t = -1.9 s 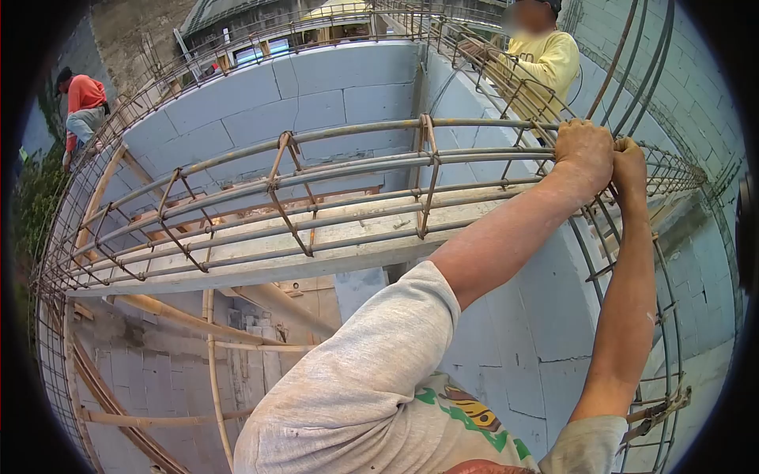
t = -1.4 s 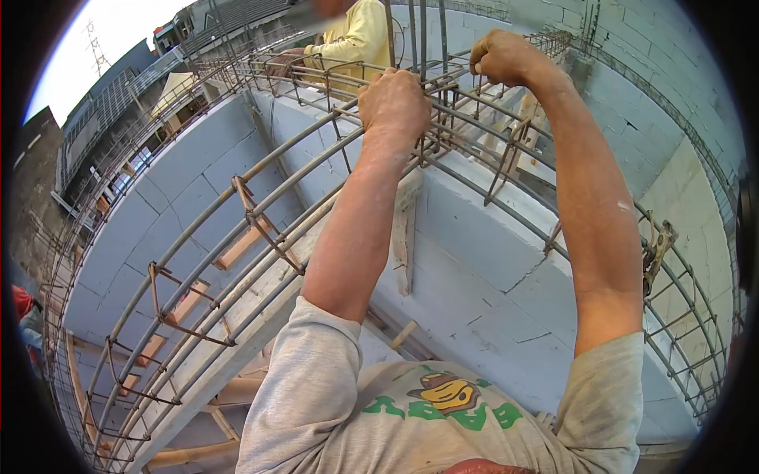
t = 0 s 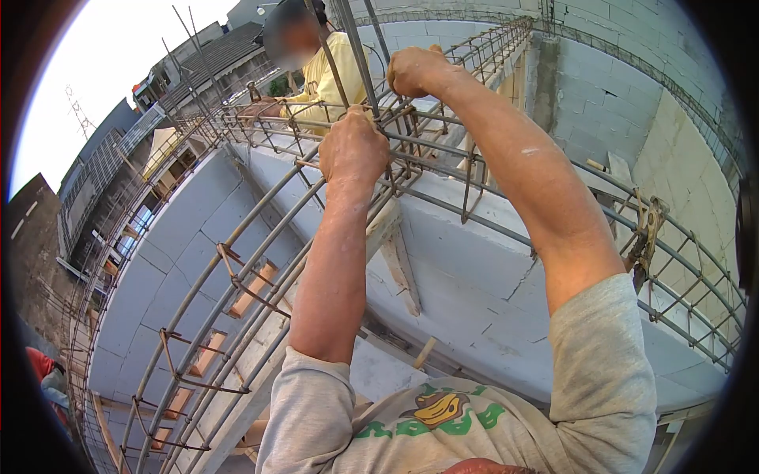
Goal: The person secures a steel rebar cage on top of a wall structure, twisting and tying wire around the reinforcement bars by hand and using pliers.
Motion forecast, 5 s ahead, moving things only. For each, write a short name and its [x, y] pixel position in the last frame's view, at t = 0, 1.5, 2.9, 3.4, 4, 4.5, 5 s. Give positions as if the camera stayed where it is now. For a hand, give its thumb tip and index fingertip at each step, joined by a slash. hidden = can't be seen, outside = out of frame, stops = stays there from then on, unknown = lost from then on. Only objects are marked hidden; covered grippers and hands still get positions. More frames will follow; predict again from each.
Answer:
thin tie wire: [382, 104] [379, 124] [383, 124] [379, 131] [379, 132] [374, 135] hidden
left hand: [368, 128]/[361, 116] [371, 143]/[361, 136] [374, 142]/[385, 143] [384, 148]/[389, 150] [378, 155]/[385, 154] [368, 141]/[375, 146] [360, 142]/[368, 143]
right hand: [406, 84]/[395, 82] [400, 92]/[384, 104] [391, 83]/[394, 80] [381, 100]/[387, 97] [382, 97]/[389, 93] [390, 141]/[391, 131] [381, 153]/[385, 147]

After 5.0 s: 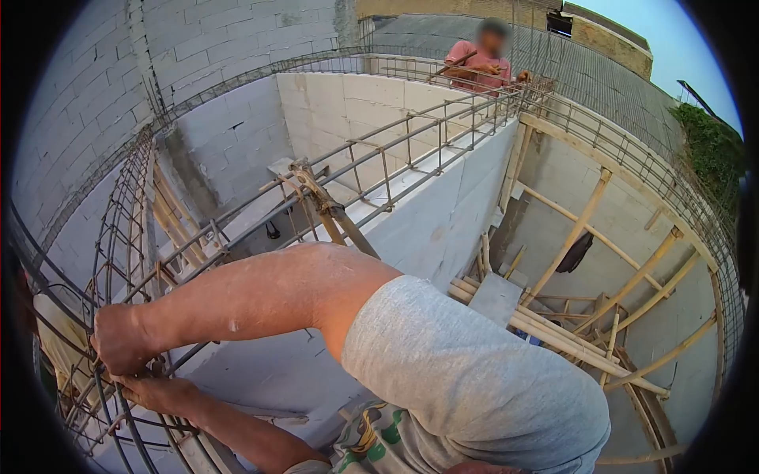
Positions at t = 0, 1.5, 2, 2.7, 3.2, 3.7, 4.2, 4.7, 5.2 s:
left hand: [111, 371]/[117, 366] [125, 374]/[121, 359] [127, 373]/[122, 358] [146, 364]/[141, 362] [136, 364]/[138, 349] [148, 366]/[141, 352] [138, 368]/[127, 352] [134, 367]/[119, 359] [136, 367]/[119, 359]
right hand: [130, 364]/[127, 357] [129, 368]/[122, 355] [126, 368]/[121, 357] [120, 372]/[119, 366] [124, 362]/[120, 360] [118, 358]/[112, 348] [107, 357]/[108, 346] [108, 336]/[102, 337] [111, 340]/[107, 339]

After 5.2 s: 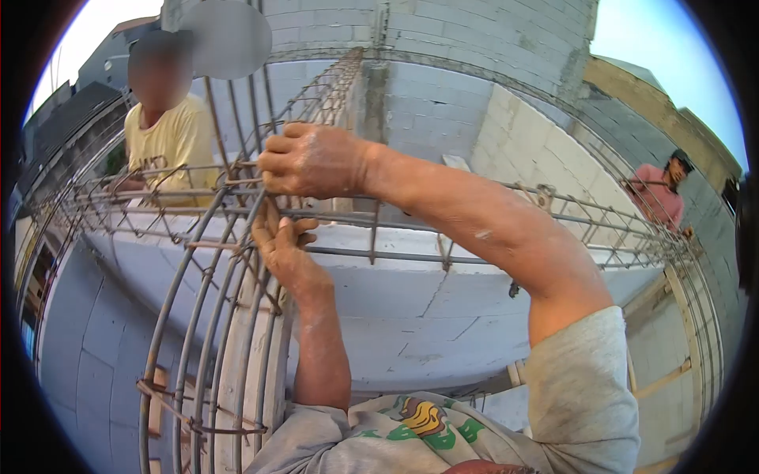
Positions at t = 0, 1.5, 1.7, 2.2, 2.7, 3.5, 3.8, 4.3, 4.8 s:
long-handled steel pliers: [543, 199] [543, 199] [543, 199] [543, 199] [543, 199] [543, 199] [543, 199] [543, 199] [564, 255]
left hand: [285, 222]/[266, 201] [291, 187]/[290, 172] [292, 198]/[282, 184] [291, 204]/[277, 195] [291, 205]/[277, 193] [292, 201]/[276, 187] [295, 202]/[277, 187] stops
right hand: [286, 181]/[282, 177] [430, 317]/[430, 321] [432, 322]/[433, 328] [643, 307]/[645, 296] [696, 306]/[696, 298] [693, 303]/[695, 301] [673, 282]/[670, 271] [566, 268]/[575, 259] [534, 268]/[539, 267]

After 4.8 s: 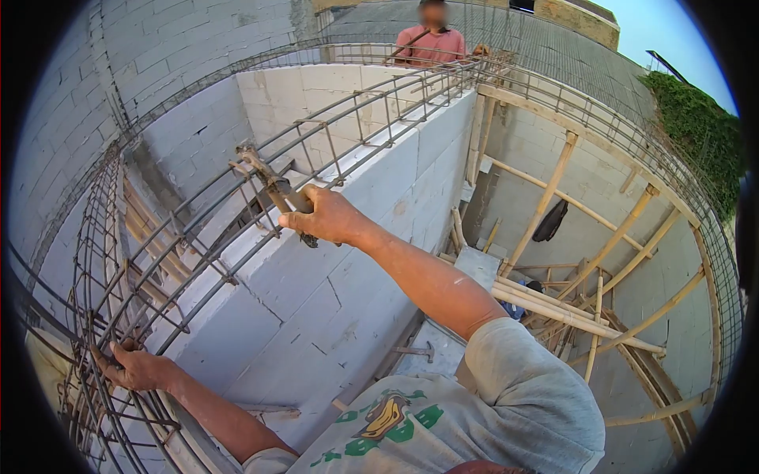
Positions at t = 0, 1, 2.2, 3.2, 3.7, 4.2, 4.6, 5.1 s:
long-handled steel pliers: [277, 190] [328, 65] [77, 271] [77, 300] [81, 305] [82, 291] [87, 293] [87, 286]
thin tie wire: hidden hidden [90, 345] [86, 362] [77, 376] [81, 371] hidden hidden
left hand: [108, 343]/[94, 342] [110, 342]/[95, 342] [112, 351]/[99, 358] [112, 351]/[102, 356] [99, 355]/[98, 314] [63, 327]/[61, 306] [70, 336]/[67, 286] [65, 311]/[67, 299]
right hand: [285, 218]/[303, 207] [295, 62]/[294, 88] [74, 261]/[57, 254] [65, 278]/[53, 266] [75, 312]/[86, 283] [83, 275]/[53, 272] [94, 289]/[108, 274] [90, 275]/[70, 249]

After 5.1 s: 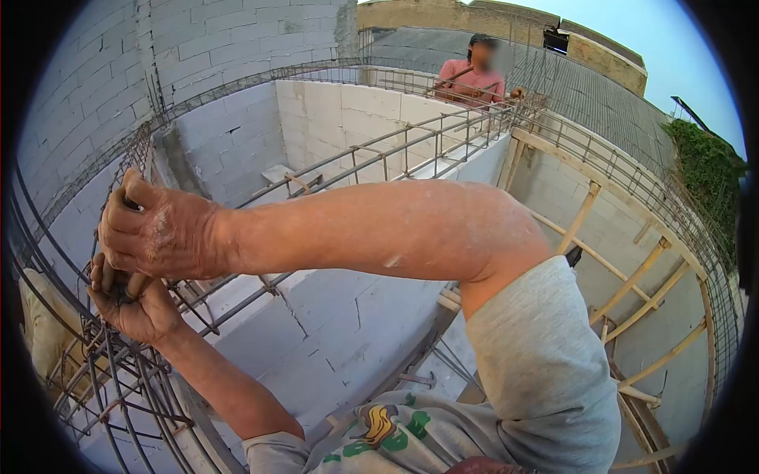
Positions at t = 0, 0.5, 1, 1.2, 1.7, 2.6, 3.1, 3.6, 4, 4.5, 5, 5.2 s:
left hand: [92, 292]/[96, 279] [102, 313]/[104, 269] [95, 307]/[93, 273] [91, 308]/[103, 257] [96, 298]/[104, 262] [98, 289]/[112, 254] [90, 282]/[109, 242] [88, 282]/[109, 243] [98, 278]/[113, 243] [102, 281]/[119, 249] [98, 278]/[117, 242] [108, 274]/[122, 246]
right hand: [132, 263]/[114, 230] [153, 281]/[170, 269] [128, 266]/[112, 237] [150, 256]/[142, 234] [150, 249]/[158, 232] [162, 230]/[150, 224] [126, 239]/[96, 229] [132, 208]/[117, 206] [159, 239]/[159, 227] [150, 256]/[167, 234] [141, 223]/[116, 215] [149, 217]/[136, 212]

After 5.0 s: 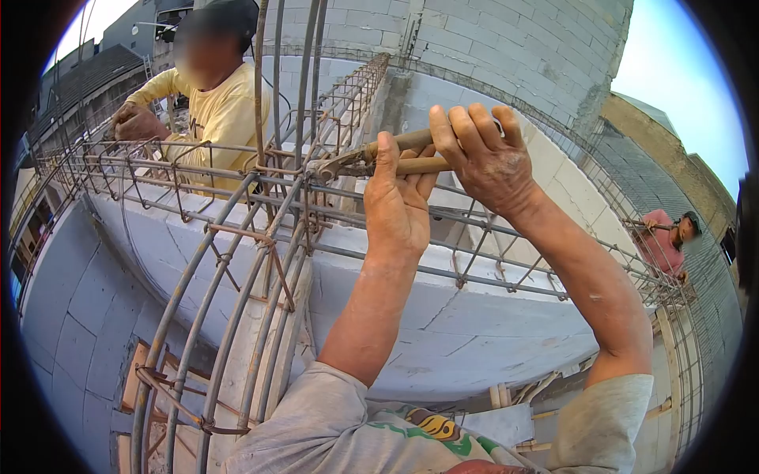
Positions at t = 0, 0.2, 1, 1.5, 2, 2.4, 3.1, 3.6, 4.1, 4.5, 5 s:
long-handled steel pliers: [406, 154] [403, 159] [402, 153] [392, 136] [404, 166] [407, 162] [416, 202] [528, 228] [549, 279] [562, 288] [605, 280]
thin tie wire: [308, 172] [305, 173] [302, 178] [304, 175] [304, 170] [307, 171] [334, 151] hidden hidden hidden hidden
left hand: [378, 141]/[409, 134] [389, 148]/[408, 141] [381, 148]/[403, 138] [372, 136]/[404, 135] [376, 159]/[401, 140] [374, 151]/[406, 141] [392, 171]/[411, 163] [491, 196]/[480, 186] [508, 197]/[488, 190] [511, 198]/[484, 195] [501, 204]/[485, 201]
right hand: [448, 145]/[443, 120] [454, 147]/[451, 134] [450, 149]/[442, 121] [434, 110]/[423, 92] [455, 189]/[469, 186] [450, 162]/[442, 128] [440, 231]/[458, 240] [511, 269]/[502, 241] [540, 292]/[539, 296] [555, 296]/[540, 294] [618, 266]/[604, 248]

